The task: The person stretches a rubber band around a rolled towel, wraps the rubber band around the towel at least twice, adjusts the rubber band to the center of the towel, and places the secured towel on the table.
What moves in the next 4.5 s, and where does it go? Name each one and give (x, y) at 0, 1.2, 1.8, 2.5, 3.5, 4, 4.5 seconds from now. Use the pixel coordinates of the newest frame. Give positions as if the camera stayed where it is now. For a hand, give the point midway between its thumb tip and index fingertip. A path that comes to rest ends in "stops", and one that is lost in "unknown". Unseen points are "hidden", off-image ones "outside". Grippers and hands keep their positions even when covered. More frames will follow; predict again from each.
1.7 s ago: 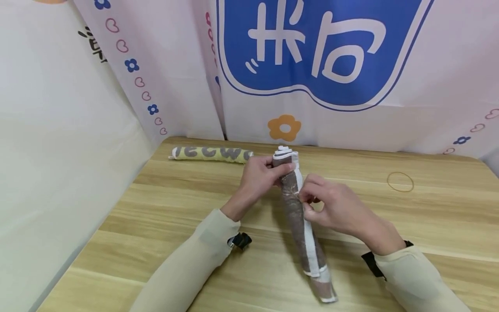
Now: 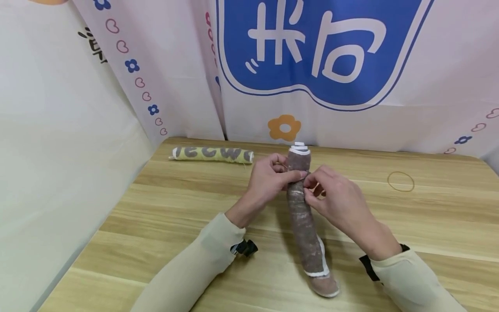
rolled brown towel with white trim: (303, 219) (287, 221) (285, 219) (294, 213) (297, 206) (298, 208) (293, 211)
left hand: (290, 171) (289, 171) (286, 167) (284, 163) (288, 165) (290, 167) (291, 170)
right hand: (301, 190) (299, 199) (296, 206) (299, 190) (297, 183) (297, 181) (297, 187)

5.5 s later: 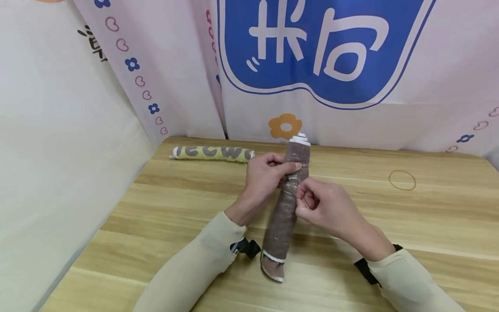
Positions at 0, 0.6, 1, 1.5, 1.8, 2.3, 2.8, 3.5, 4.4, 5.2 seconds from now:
rolled brown towel with white trim: (286, 206) (302, 198) (299, 196) (301, 197) (303, 197) (306, 199) (307, 202) (291, 201) (302, 195) (300, 199)
tan rubber band: (291, 186) (303, 177) (302, 179) (299, 178) (299, 177) (301, 179) (303, 180) (294, 182) (304, 175) (300, 180)
right hand: (295, 203) (306, 186) (306, 183) (298, 180) (298, 179) (300, 179) (302, 184) (296, 199) (303, 177) (301, 185)

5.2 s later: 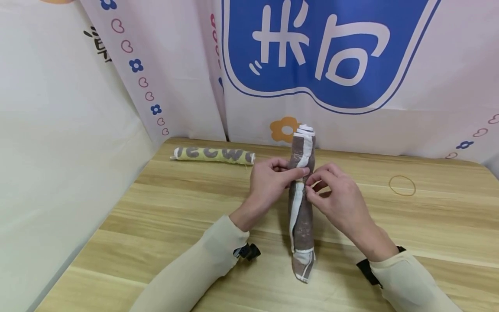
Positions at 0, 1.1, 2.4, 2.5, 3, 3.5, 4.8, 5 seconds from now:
rolled brown towel with white trim: (301, 201) (300, 194) (294, 204) (294, 204) (303, 187) (310, 185) (336, 161) (349, 161)
left hand: (293, 170) (290, 162) (295, 174) (294, 173) (288, 164) (291, 163) (281, 157) (272, 151)
right hand: (302, 187) (305, 188) (302, 197) (302, 196) (299, 178) (302, 177) (331, 162) (338, 159)

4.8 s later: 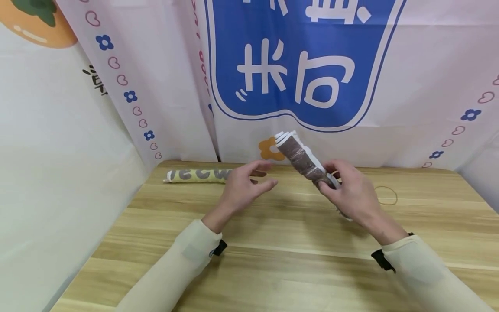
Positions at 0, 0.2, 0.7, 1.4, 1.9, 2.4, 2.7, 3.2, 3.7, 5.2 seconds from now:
rolled brown towel with white trim: (318, 175) (330, 174) (345, 166) (366, 165) (379, 169) (388, 171) (391, 172) (388, 175) stops
rolled yellow towel with gray letters: (203, 176) (203, 176) (203, 176) (203, 176) (206, 178) (206, 177) (206, 177) (206, 177) (207, 177) (218, 174)
left hand: (268, 173) (260, 168) (246, 165) (220, 164) (205, 169) (202, 172) (205, 174) (203, 175) (203, 174) (214, 171)
right hand: (314, 176) (320, 173) (332, 165) (351, 166) (362, 168) (372, 168) (376, 169) (372, 172) (371, 173) (387, 192)

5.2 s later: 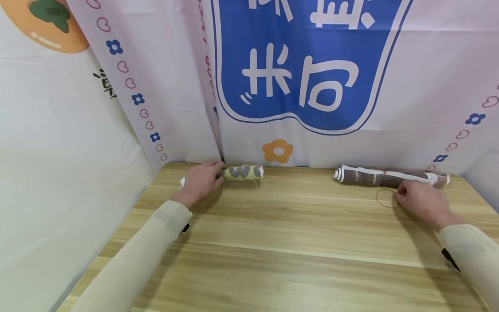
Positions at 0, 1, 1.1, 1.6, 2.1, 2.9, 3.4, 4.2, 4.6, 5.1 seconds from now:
rolled yellow towel with gray letters: (223, 175) (226, 177) (226, 177) (235, 182) (239, 184) (242, 186) (250, 189) (259, 196) (265, 200) (267, 208)
tan rubber band: (388, 198) (387, 196) (388, 197) (386, 194) (382, 185) (367, 183) (355, 185) (344, 189) (343, 189) (340, 193)
left hand: (219, 172) (221, 175) (222, 176) (230, 183) (235, 184) (237, 188) (246, 190) (254, 198) (259, 202) (261, 208)
right hand: (391, 195) (392, 199) (393, 197) (385, 190) (378, 184) (364, 176) (353, 176) (340, 182) (339, 182) (337, 184)

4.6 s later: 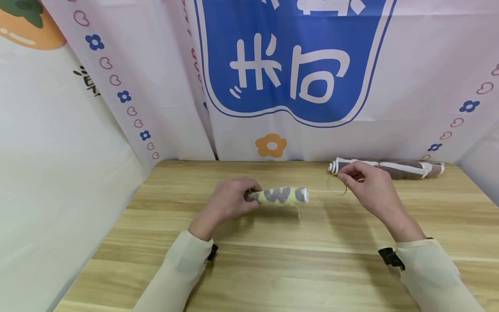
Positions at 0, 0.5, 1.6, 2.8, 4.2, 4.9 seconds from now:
rolled yellow towel with gray letters: (257, 197) (259, 205) (263, 213) (262, 215) (271, 207) (270, 207)
tan rubber band: (336, 184) (334, 187) (332, 190) (324, 195) (311, 193) (302, 196)
left hand: (252, 199) (254, 205) (265, 212) (285, 215) (290, 203) (293, 203)
right hand: (333, 177) (330, 178) (325, 183) (317, 188) (306, 191) (299, 196)

